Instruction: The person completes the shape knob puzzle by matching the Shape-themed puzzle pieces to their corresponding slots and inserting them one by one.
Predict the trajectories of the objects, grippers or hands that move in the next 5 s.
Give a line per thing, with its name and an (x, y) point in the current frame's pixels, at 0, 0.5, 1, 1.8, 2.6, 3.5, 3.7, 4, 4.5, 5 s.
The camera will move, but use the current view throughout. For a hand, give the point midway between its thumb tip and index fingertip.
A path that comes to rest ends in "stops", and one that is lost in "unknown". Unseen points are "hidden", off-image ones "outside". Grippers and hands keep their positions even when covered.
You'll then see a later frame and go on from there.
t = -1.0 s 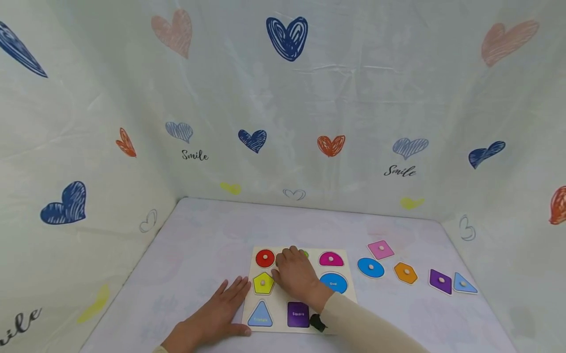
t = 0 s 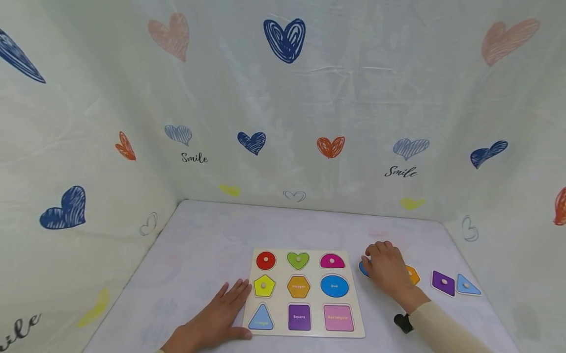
orange hexagon puzzle piece: (411, 275) (411, 275) (411, 275) (404, 274) (400, 269) (368, 264) (358, 263) (343, 265) (324, 270) (309, 276)
right hand: (366, 261) (407, 272) (412, 278) (410, 278) (407, 273) (373, 267) (362, 267) (347, 269) (327, 272) (312, 277)

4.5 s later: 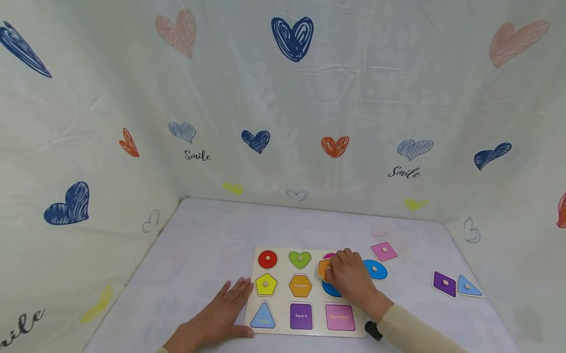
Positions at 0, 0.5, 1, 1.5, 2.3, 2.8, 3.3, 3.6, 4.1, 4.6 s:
orange hexagon puzzle piece: (326, 270) (311, 275) (301, 283) stops
right hand: (329, 272) (314, 276) (303, 283) (301, 285) (299, 286) (300, 285) (302, 283) (311, 279) (332, 271) (362, 268)

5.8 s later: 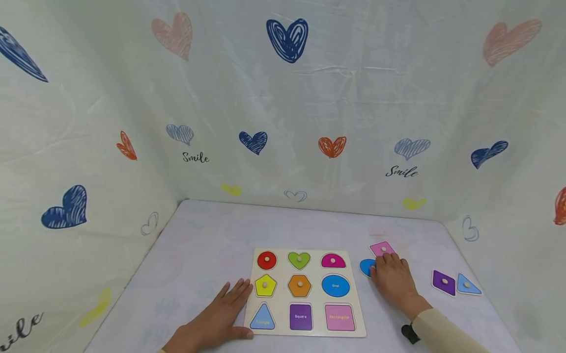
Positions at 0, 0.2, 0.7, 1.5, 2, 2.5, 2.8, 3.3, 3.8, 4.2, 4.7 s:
blue oval puzzle piece: (370, 268) (367, 268) (358, 270) (340, 280) (334, 283) stops
right hand: (375, 272) (373, 272) (363, 275) (345, 284) (338, 287) (335, 288) (335, 288) (335, 288) (334, 287) (335, 288) (346, 277)

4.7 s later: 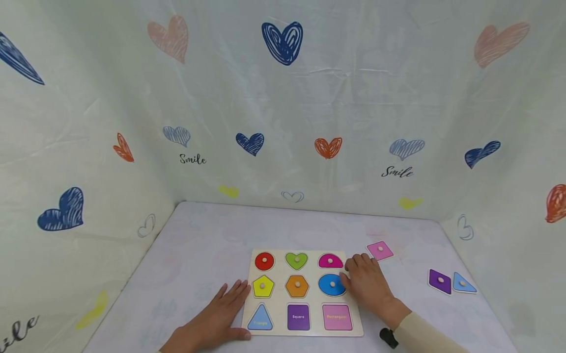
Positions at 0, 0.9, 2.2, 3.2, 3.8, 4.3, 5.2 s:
light blue triangle puzzle piece: (463, 283) (463, 283) (459, 282) (425, 269) (368, 266) (326, 274) (262, 308)
right hand: (343, 277) (414, 271) (471, 287) (434, 275) (372, 269) (327, 276) (261, 307)

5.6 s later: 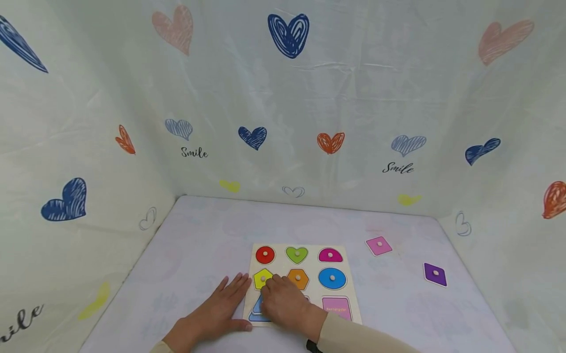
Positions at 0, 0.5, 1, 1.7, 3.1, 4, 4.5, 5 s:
right hand: (258, 306) (254, 311) (252, 311) (253, 311) (297, 277) (354, 260) (397, 262) (433, 271)

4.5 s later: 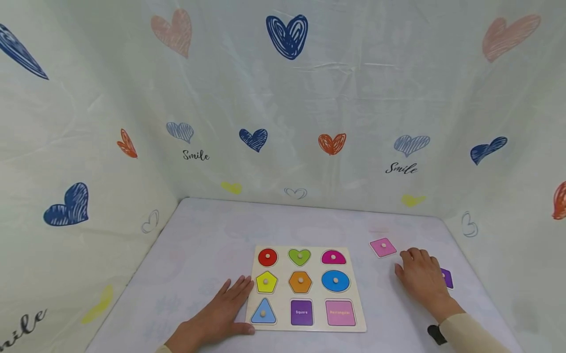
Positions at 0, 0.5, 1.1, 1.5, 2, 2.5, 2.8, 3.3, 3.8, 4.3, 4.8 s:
purple square puzzle piece: (446, 278) (446, 278) (438, 274) (433, 274) (418, 271) (393, 267) (376, 268) (343, 278) (311, 300) (300, 310) (297, 312)
right hand: (402, 264) (439, 273) (448, 280) (442, 279) (426, 276) (400, 272) (381, 272) (347, 280) (315, 300) (302, 308) (300, 311)

